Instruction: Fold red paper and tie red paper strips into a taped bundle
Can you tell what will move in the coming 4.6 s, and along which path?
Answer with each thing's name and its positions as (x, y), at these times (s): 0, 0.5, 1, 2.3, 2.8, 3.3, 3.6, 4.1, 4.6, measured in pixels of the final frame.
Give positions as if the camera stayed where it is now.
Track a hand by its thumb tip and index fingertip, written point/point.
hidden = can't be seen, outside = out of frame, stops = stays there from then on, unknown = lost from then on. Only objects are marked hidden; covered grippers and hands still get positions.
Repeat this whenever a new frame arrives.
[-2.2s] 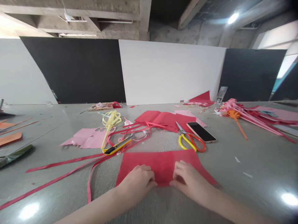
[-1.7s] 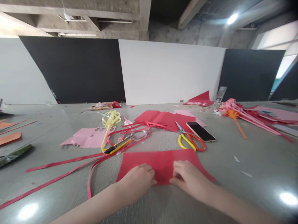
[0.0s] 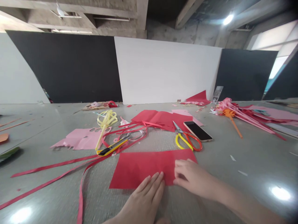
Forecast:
folded red paper sheet: (156, 167) (156, 168) (147, 173) stops
left hand: (170, 223)/(168, 184) (170, 223)/(168, 183) (170, 223)/(160, 186) (155, 205)/(169, 184) (153, 203)/(169, 183) (154, 202)/(169, 184) (154, 203)/(169, 184) (154, 203)/(169, 184) (186, 219)/(180, 180)
right hand: (176, 178)/(180, 182) (176, 180)/(183, 183) (177, 177)/(183, 182) (178, 180)/(187, 178) (198, 174)/(204, 174) (195, 166)/(196, 171) (195, 172)/(198, 177) stops

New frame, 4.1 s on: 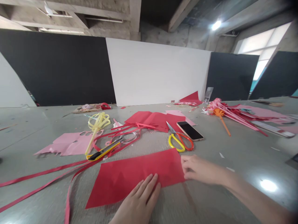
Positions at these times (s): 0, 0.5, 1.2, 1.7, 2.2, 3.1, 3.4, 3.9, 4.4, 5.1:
left hand: (147, 206)/(161, 186) (177, 220)/(172, 181) stops
right hand: (188, 174)/(191, 180) (186, 173)/(190, 179) (177, 182)/(181, 173) (183, 182)/(182, 172) (177, 177)/(180, 179) (179, 181)/(180, 184) (178, 181)/(179, 184) (178, 179)/(181, 184) (176, 180)/(181, 184) (182, 182)/(188, 183)

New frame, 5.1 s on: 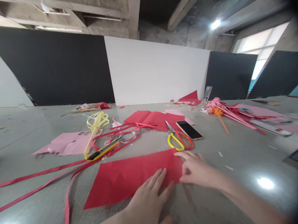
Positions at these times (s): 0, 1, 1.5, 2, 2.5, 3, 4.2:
folded red paper sheet: (139, 175) (139, 175) (139, 175) (139, 175) (140, 175) (143, 174) (156, 170)
right hand: (182, 180)/(187, 182) (183, 181)/(190, 181) (190, 181)/(194, 172) (187, 169)/(193, 168) (196, 173)/(196, 170) (176, 185)/(171, 183) (159, 184)/(163, 189)

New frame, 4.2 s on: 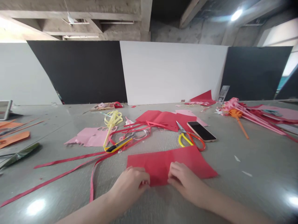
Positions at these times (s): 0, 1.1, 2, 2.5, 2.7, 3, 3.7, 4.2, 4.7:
left hand: (147, 184)/(149, 189) (169, 218)/(166, 182) (170, 220)/(167, 182) (148, 184)/(151, 182) (146, 183)/(147, 187) (145, 181)/(146, 185) (158, 202)/(168, 186) (155, 207)/(166, 186) (144, 212)/(156, 185)
right hand: (170, 179)/(173, 184) (172, 177)/(176, 180) (175, 177)/(177, 180) (175, 177)/(176, 180) (172, 179)/(174, 180) stops

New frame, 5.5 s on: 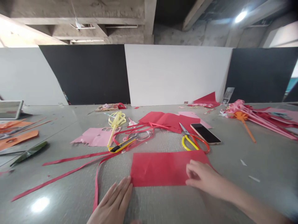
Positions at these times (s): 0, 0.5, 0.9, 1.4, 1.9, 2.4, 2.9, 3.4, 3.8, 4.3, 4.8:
right hand: (189, 179)/(193, 180) (189, 179)/(192, 180) (190, 179)/(191, 180) (182, 182)/(179, 184) (183, 183)/(179, 184) (181, 184)/(179, 185) (181, 183)/(179, 185) (182, 184)/(179, 185) (181, 183)/(178, 179) (197, 184)/(194, 177) (206, 185)/(204, 179)

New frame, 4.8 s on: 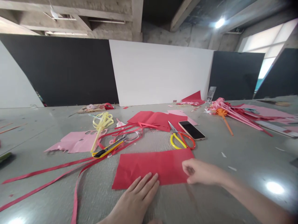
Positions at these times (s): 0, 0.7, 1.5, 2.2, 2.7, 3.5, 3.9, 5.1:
folded red paper sheet: (157, 168) (157, 167) (146, 168) (145, 168) (146, 169) (163, 183) (158, 167) (138, 162)
left hand: outside/(163, 184) outside/(164, 183) (157, 220)/(155, 180) (158, 220)/(154, 180) (158, 221)/(154, 181) (152, 205)/(153, 206) (142, 193)/(148, 196) (140, 168)/(142, 167)
right hand: (192, 182)/(190, 176) (205, 180)/(203, 176) (183, 164)/(185, 165) (182, 170)/(186, 171) (194, 162)/(197, 164) (170, 179)/(167, 167) (167, 157)/(168, 157) (178, 134)/(182, 134)

